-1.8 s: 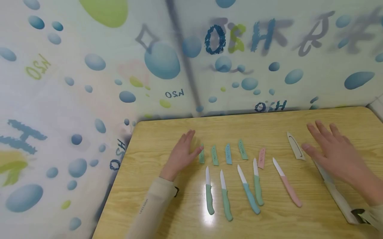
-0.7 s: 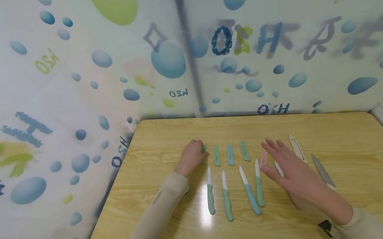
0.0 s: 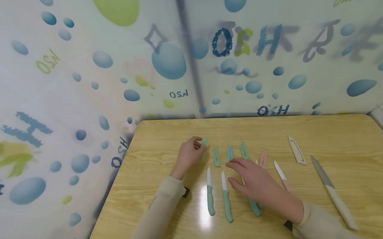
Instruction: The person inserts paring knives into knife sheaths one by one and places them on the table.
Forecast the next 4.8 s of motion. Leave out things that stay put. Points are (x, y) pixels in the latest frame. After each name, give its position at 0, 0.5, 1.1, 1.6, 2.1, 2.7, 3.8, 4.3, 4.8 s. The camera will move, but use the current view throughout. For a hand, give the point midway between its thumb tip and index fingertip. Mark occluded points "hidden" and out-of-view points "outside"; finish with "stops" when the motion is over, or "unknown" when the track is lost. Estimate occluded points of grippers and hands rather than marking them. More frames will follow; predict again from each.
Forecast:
green knife sheath: (204, 147) (199, 145) (197, 143) (196, 142) (203, 142) (209, 145) (215, 148) (218, 148) (221, 150)
green-handled paring knife: (210, 191) (210, 191) (209, 190) (213, 185) (231, 176) (243, 168) stops
green-handled paring knife: (226, 197) (226, 197) (226, 197) (229, 207) (224, 198) stops
left hand: (201, 143) (197, 140) (194, 138) (193, 136) (200, 133) (204, 137) (208, 139) (213, 141) (217, 144)
right hand: (225, 172) (210, 191) (208, 195) (213, 190) (229, 180) (240, 172) stops

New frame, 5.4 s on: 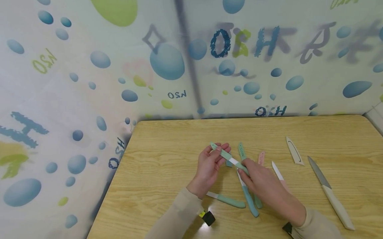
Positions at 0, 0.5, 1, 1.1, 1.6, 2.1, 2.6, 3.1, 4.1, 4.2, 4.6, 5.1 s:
green knife sheath: (221, 151) (221, 152) (223, 152) (224, 153) (226, 153) (224, 154) (210, 154) (201, 152) (190, 159) stops
green-handled paring knife: (241, 166) (240, 167) (241, 166) (241, 166) (241, 166) (238, 168) (217, 171) (202, 169) (187, 172) (187, 173) (185, 173) (184, 176)
left hand: (218, 145) (219, 146) (220, 147) (221, 148) (223, 148) (220, 148) (207, 145) (198, 144) (186, 151) (186, 151) (184, 153) (202, 149)

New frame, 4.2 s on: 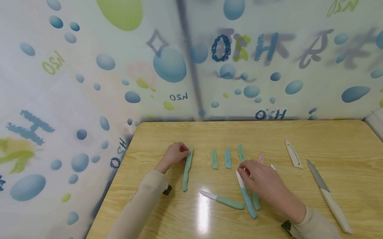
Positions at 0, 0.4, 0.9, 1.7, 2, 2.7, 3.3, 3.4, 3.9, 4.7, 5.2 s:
green knife sheath: (214, 159) (214, 159) (214, 159) (212, 157) (212, 152) (199, 154) (195, 153) (195, 153) (196, 149) (209, 151) (212, 151)
green-handled paring knife: (221, 200) (221, 200) (221, 200) (221, 200) (221, 200) (221, 200) (220, 199) (221, 199) (227, 188) (244, 171) (244, 171)
left hand: (186, 152) (185, 154) (202, 150) (210, 153) (210, 151) (199, 145) (194, 144) (194, 145) (194, 141) (205, 141) (207, 142)
right hand: (236, 171) (236, 173) (237, 174) (236, 173) (233, 177) (217, 191) (219, 201) (219, 201) (224, 191) (238, 172) (238, 175)

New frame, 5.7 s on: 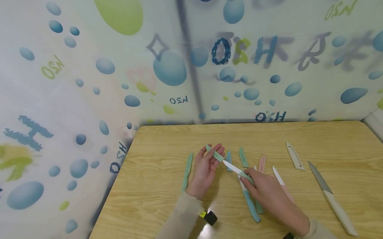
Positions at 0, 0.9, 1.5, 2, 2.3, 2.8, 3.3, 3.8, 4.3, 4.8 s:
green knife sheath: (215, 153) (217, 153) (221, 154) (222, 155) (224, 156) (226, 157) (229, 159) (228, 159) (219, 158) (205, 159)
green-handled paring knife: (244, 175) (243, 173) (243, 173) (243, 173) (243, 173) (243, 172) (243, 171) (243, 172) (228, 176) (206, 176)
left hand: (208, 147) (211, 146) (215, 147) (216, 147) (218, 149) (221, 150) (223, 152) (224, 151) (213, 150) (201, 152)

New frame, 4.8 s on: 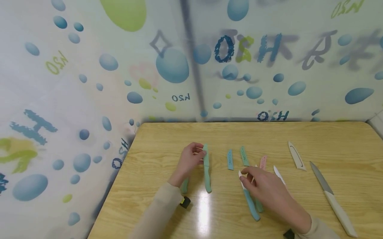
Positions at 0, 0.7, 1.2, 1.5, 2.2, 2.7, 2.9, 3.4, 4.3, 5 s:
green-handled paring knife: (207, 173) (201, 174) stops
blue knife sheath: (230, 159) (230, 159) (230, 159) (230, 159) (233, 162) (233, 156) (232, 153) (227, 150) (218, 150) (217, 148)
blue-handled paring knife: (248, 195) (248, 195) (248, 195) (248, 195) (248, 195) (248, 195) (248, 195) (247, 195) (248, 187) (251, 177)
left hand: (202, 150) (200, 153) (200, 151) (218, 149) (231, 155) (230, 149) (229, 145) (223, 141) (216, 142) (214, 141)
right hand: (237, 176) (239, 177) (243, 176) (245, 174) (250, 176) (247, 180) (245, 185) (244, 197) (245, 190) (246, 177)

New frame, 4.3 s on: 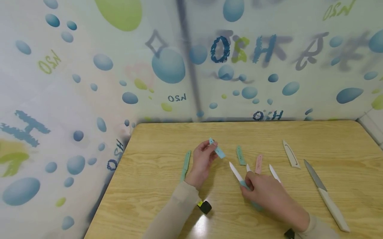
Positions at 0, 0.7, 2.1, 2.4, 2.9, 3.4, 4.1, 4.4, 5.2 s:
blue knife sheath: (217, 149) (216, 148) (220, 148) (221, 149) (222, 150) (225, 151) (226, 153) (227, 153) (232, 154)
blue-handled paring knife: (245, 186) (248, 176) (248, 172) (248, 171) (248, 172) (247, 170) (245, 170) stops
left hand: (212, 142) (211, 141) (215, 141) (215, 142) (217, 143) (219, 145) (221, 146) (222, 146) (227, 148)
right hand: (241, 189) (242, 175) (242, 174) (241, 174) (242, 175) (242, 174) (240, 173) stops

